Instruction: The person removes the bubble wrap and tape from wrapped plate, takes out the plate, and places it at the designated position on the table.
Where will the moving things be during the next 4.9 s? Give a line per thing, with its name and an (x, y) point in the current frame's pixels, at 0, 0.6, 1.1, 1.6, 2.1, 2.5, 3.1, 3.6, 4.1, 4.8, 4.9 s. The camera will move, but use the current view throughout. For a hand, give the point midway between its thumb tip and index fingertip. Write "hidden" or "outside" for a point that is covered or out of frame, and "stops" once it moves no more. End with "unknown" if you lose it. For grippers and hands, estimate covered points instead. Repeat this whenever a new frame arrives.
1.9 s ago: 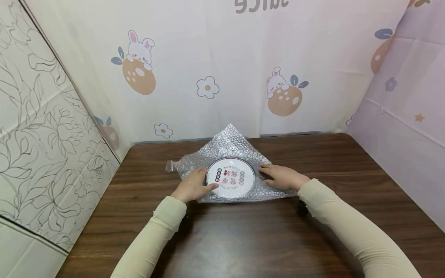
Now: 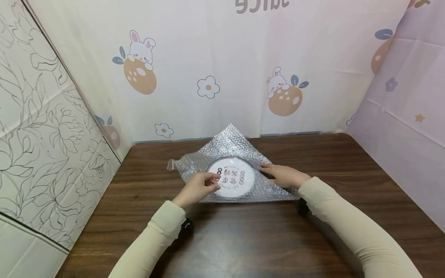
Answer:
clear bubble wrap sheet: (233, 171) (233, 172) (235, 178) (236, 184) stops
left hand: (227, 184) (226, 190) (231, 203) (232, 216) (234, 220) (233, 217) (220, 180) (216, 188) (216, 191) stops

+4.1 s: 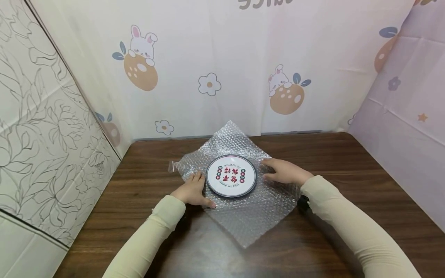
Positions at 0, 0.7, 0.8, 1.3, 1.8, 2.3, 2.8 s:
white plate with red characters: (231, 176) (231, 176) (231, 176) (231, 176) (231, 176) (238, 167) (271, 150)
right hand: (269, 169) (258, 154) (258, 155) (257, 165) (260, 170) (266, 162) (303, 148)

